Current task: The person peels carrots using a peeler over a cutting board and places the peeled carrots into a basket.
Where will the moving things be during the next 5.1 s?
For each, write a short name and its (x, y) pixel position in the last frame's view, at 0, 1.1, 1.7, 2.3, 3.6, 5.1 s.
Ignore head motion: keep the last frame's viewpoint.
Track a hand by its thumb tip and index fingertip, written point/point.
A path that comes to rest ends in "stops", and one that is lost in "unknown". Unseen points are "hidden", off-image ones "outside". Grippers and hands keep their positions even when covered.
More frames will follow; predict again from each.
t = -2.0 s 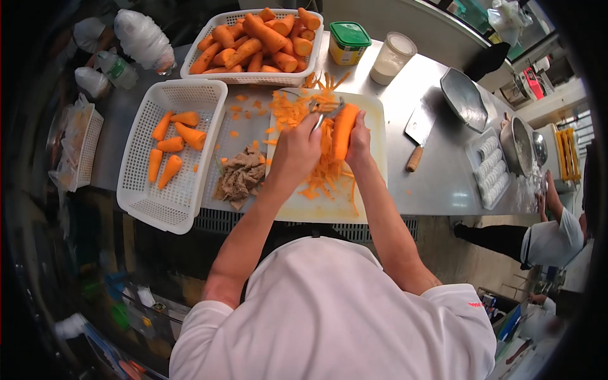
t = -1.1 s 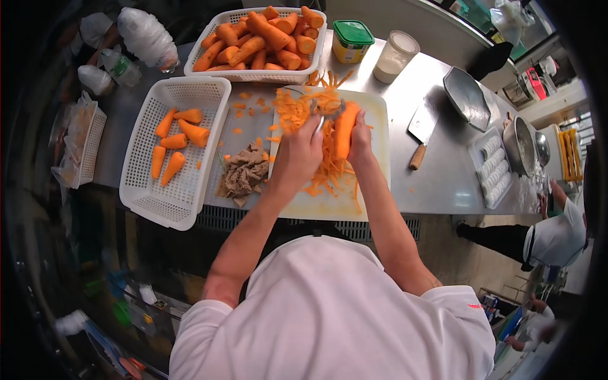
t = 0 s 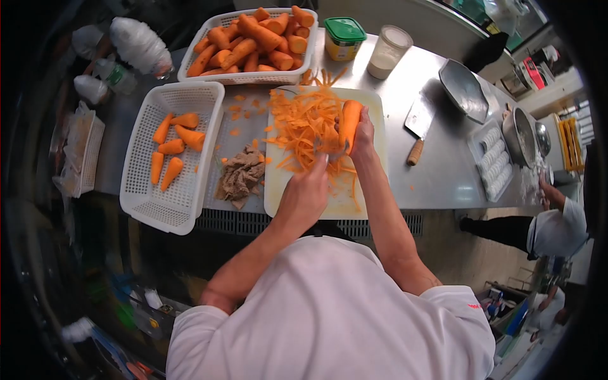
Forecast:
metal vegetable peeler: (326, 152) (317, 145) (306, 158) (311, 128) (291, 116) (294, 119)
medium carrot: (350, 125) (353, 123) (357, 123) (328, 165) (344, 161) (340, 164)
left hand: (326, 172)/(327, 160) (318, 162)/(317, 147) (296, 176)/(299, 160) (296, 94)/(303, 103) (278, 86)/(280, 98) (280, 92)/(283, 104)
right hand: (367, 106)/(344, 105) (371, 105)/(346, 105) (370, 106)/(348, 108) (322, 174)/(319, 152) (340, 175)/(344, 155) (337, 181)/(345, 156)

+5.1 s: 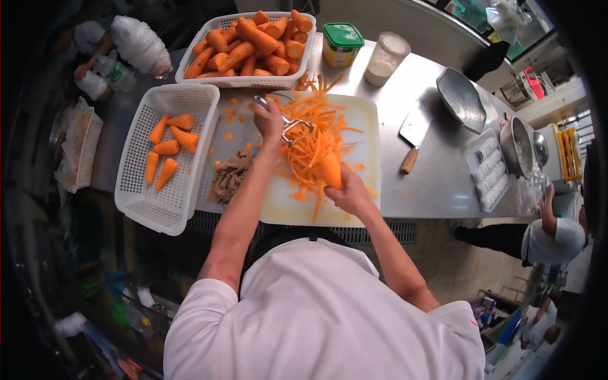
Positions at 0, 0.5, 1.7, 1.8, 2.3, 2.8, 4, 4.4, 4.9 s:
metal vegetable peeler: (287, 124) (296, 126) (311, 138) (309, 134) (313, 131) (297, 125) (264, 187) (257, 185) (301, 126)
medium carrot: (331, 172) (327, 174) (326, 168) (325, 165) (332, 165) (332, 168) (172, 165) stops
large long carrot: (257, 36) (257, 36) (257, 36) (257, 36) (257, 36) (257, 36) (244, 36) (257, 28) (350, 112)
left hand: (274, 98)/(276, 109) (286, 94)/(288, 104) (303, 106)/(304, 120) (297, 106)/(299, 121) (296, 101)/(297, 113) (287, 100)/(288, 113) (254, 201)/(251, 196) (259, 198)/(252, 187) (296, 144)/(293, 126)
right hand: (327, 189)/(336, 163) (322, 188)/(323, 166) (320, 180)/(327, 157) (319, 178)/(327, 154) (335, 184)/(343, 159) (340, 186)/(342, 158) (258, 52)/(267, 34) (274, 26)/(281, 10) (367, 91)/(343, 94)

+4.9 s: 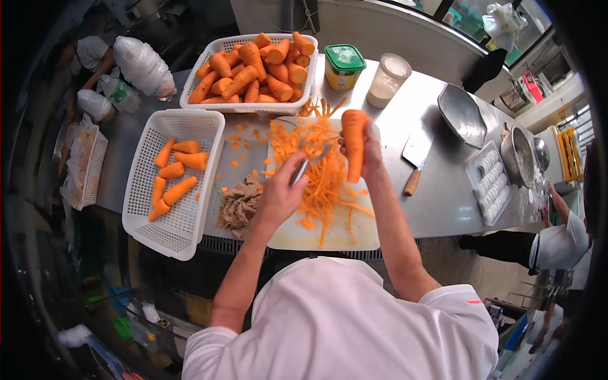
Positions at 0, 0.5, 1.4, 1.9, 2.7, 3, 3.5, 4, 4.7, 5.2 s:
metal vegetable peeler: (307, 160) (326, 163) (315, 158) (320, 209) (334, 149) (327, 159) (326, 165) (324, 168) (332, 155) (332, 155)
large long carrot: (354, 142) (340, 176) (352, 165) (361, 146) (344, 160) (351, 158) (351, 163) (352, 163) (343, 164) (343, 166)
left hand: (303, 177)/(299, 159) (329, 186)/(327, 169) (309, 173)/(307, 157) (323, 222)/(324, 204) (333, 176)/(331, 159) (325, 189)/(326, 174) (324, 194)/(326, 178) (323, 199)/(324, 181) (329, 185)/(327, 167) (331, 183)/(331, 164)
right hand: (371, 119)/(347, 122) (370, 133)/(358, 129) (367, 137)/(344, 140) (383, 128)/(359, 125) (368, 133)/(344, 131) (372, 136)/(349, 134) (370, 140)/(346, 139) (370, 136)/(346, 138) (365, 140)/(340, 138) (364, 138)/(339, 138)

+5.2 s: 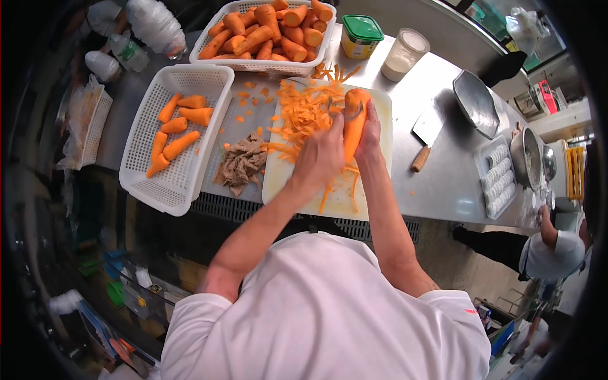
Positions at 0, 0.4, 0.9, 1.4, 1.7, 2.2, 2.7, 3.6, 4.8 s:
metal vegetable peeler: (343, 110) (330, 100) (328, 107) (331, 110) (337, 159) (341, 149) (344, 137) (342, 98) (344, 118)
left hand: (339, 138)/(341, 119) (327, 123)/(328, 108) (324, 132)/(326, 117) (331, 137)/(332, 121) (333, 178)/(336, 161) (335, 169)/(339, 153) (337, 162)/(340, 144) (339, 127)/(338, 111) (339, 149)/(341, 130)

